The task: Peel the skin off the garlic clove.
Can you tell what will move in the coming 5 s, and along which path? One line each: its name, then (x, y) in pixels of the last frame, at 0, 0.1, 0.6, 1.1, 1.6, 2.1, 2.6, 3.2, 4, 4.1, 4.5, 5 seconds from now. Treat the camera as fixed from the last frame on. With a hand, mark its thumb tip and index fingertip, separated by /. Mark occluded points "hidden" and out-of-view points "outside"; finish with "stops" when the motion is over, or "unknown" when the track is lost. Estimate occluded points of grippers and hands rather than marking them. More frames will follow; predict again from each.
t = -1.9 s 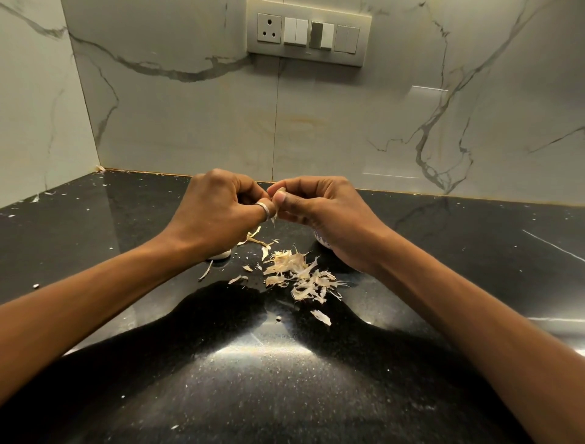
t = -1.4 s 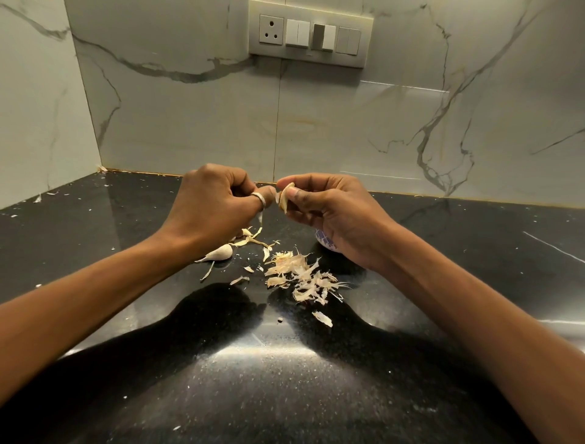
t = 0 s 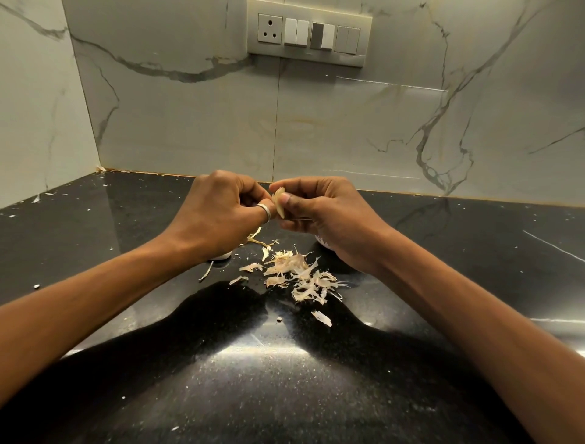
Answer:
garlic clove: (279, 201) (280, 201) (285, 199) (283, 193) (283, 198) (284, 198) (285, 193) (342, 182) hidden hidden hidden hidden
left hand: (278, 199)/(274, 206) (275, 199)/(273, 205) (265, 197)/(267, 198) (288, 201)/(281, 207) (283, 211)/(275, 212) (279, 204)/(278, 208) (287, 203)/(279, 203) (253, 201)/(275, 206) (259, 207)/(263, 203) (258, 207)/(262, 201) (242, 196)/(242, 189) (225, 191)/(232, 187)
right hand: (285, 201)/(272, 195) (287, 202)/(274, 195) (291, 197)/(277, 189) (288, 195)/(277, 186) (284, 203)/(280, 190) (291, 201)/(283, 187) (291, 203)/(281, 186) (339, 183)/(339, 170) (315, 193)/(310, 181) (295, 209)/(288, 197) (268, 216)/(255, 212) (236, 230)/(228, 223)

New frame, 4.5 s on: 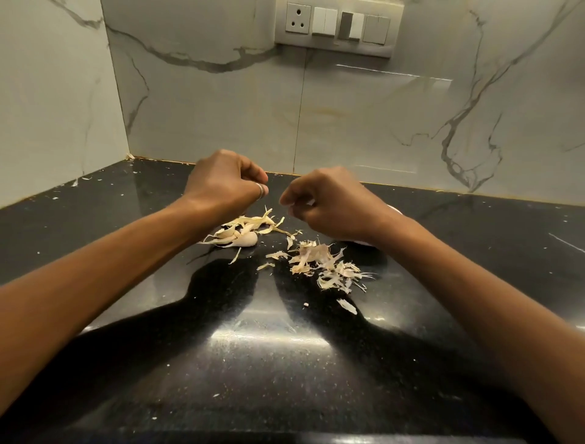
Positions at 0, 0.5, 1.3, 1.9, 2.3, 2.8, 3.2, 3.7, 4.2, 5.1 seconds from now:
garlic clove: hidden hidden hidden hidden hidden (281, 186) (294, 186) (295, 196) (294, 199) (299, 190)
left hand: (269, 186)/(269, 179) (253, 180)/(260, 177) (246, 188)/(253, 181) (244, 193)/(253, 186) (259, 208)/(265, 196) (278, 194)/(279, 201) (292, 201)/(287, 193) (293, 189)/(294, 190) (284, 190)/(290, 198) (284, 182)/(283, 197)
right hand: (294, 206)/(281, 201) (261, 219)/(254, 212) (254, 198)/(260, 209) (264, 215)/(253, 216) (272, 208)/(260, 204) (288, 189)/(283, 183) (294, 190)/(288, 188) (298, 203)/(296, 200) (294, 208)/(293, 205) (301, 202)/(296, 194)

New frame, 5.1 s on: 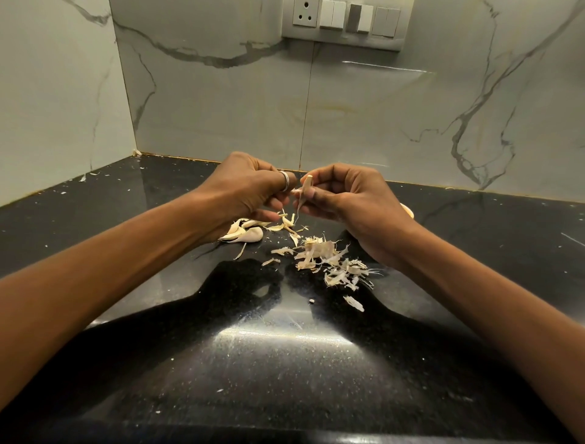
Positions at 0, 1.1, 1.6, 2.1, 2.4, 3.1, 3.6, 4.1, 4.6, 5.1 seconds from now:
garlic clove: (306, 185) (309, 189) (306, 193) (306, 199) (306, 193) (305, 200) (304, 196) (304, 192) (313, 185) (309, 186)
left hand: (291, 177)/(290, 193) (309, 187)/(308, 186) (304, 188)/(301, 190) (300, 192)/(300, 199) (306, 185)/(303, 187) (305, 195)/(304, 199) (298, 195)/(292, 213) (292, 185)/(299, 203) (302, 192)/(293, 201) (303, 198)/(305, 203)
right hand: (308, 197)/(303, 189) (312, 200)/(303, 194) (307, 205)/(299, 193) (306, 206)/(296, 198) (309, 203)/(300, 192) (306, 209)/(298, 214) (310, 215)/(302, 224) (304, 202)/(295, 207) (311, 196)/(303, 190) (303, 199)/(298, 197)

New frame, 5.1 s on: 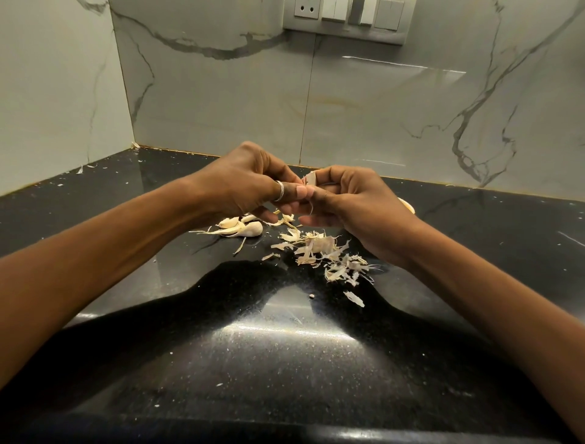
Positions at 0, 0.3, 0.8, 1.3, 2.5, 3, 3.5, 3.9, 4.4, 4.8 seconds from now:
garlic clove: (310, 180) (309, 180) (307, 185) (313, 179) (309, 193) (310, 193) (309, 194) (307, 189) (305, 184) (307, 179)
left hand: (304, 192)/(305, 198) (301, 185)/(303, 193) (302, 184)/(301, 187) (288, 186)/(284, 194) (295, 187)/(302, 195) (299, 189)/(303, 197) (295, 188)/(301, 195) (297, 188)/(301, 198) (292, 175)/(299, 184) (292, 170)/(295, 183)
right hand: (303, 193)/(298, 192) (306, 190)/(298, 190) (304, 199)/(300, 195) (313, 192)/(307, 189) (294, 203)/(313, 195) (295, 203)/(318, 194) (309, 202)/(320, 198) (314, 200)/(319, 198) (300, 202)/(306, 189) (310, 189)/(310, 185)

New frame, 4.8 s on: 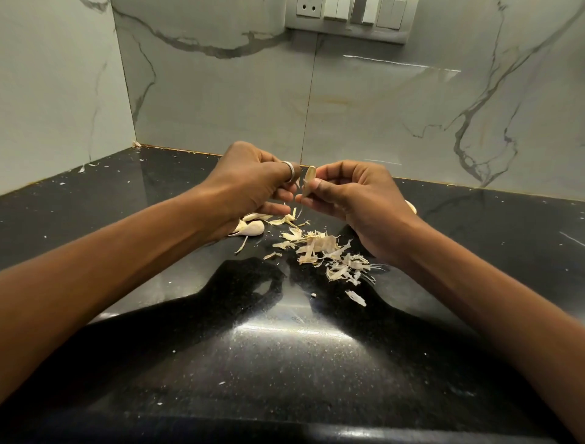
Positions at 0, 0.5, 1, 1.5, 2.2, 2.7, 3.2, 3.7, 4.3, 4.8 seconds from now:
garlic clove: (309, 179) (309, 182) (308, 186) (306, 188) (308, 178) (323, 168) (311, 176) (309, 178) (309, 184) (306, 185)
left hand: (294, 169)/(297, 182) (300, 169)/(303, 173) (303, 174)/(303, 177) (298, 180)/(303, 188) (296, 168)/(301, 181) (293, 172)/(295, 177) (307, 171)/(309, 172) (305, 172)/(308, 169) (306, 175)/(308, 174) (295, 176)/(301, 181)
right hand: (312, 188)/(311, 184) (315, 190)/(312, 187) (307, 195)/(307, 190) (303, 198)/(302, 194) (308, 193)/(305, 187) (325, 177)/(321, 170) (314, 190)/(311, 182) (313, 190)/(302, 180) (310, 193)/(302, 182) (302, 188)/(302, 186)

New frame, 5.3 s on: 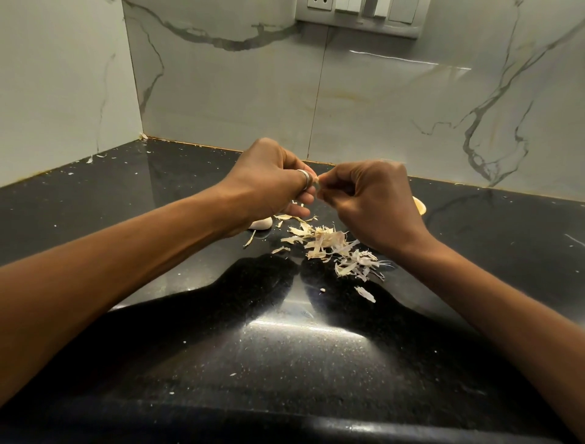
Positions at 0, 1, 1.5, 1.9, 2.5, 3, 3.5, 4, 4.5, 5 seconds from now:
garlic clove: (316, 184) (325, 167) (337, 162) (329, 172) (319, 174) (324, 173) (325, 182) (322, 187) (318, 198) (325, 182)
left hand: (306, 178)/(311, 187) (304, 171)/(302, 188) (297, 168)/(289, 190) (322, 182)/(323, 183) (320, 175)/(315, 190) (311, 177)/(313, 192) (305, 183)/(315, 190) (302, 174)/(307, 179) (287, 149)/(289, 155) (326, 180)/(325, 180)
right hand: (325, 189)/(317, 186) (324, 183)/(323, 172) (341, 161)/(338, 158) (332, 166)/(331, 167) (324, 177)/(326, 175) (331, 174)/(326, 169) (331, 179)/(319, 172) (325, 182)/(315, 179) (320, 192)/(307, 191) (324, 186)/(318, 176)

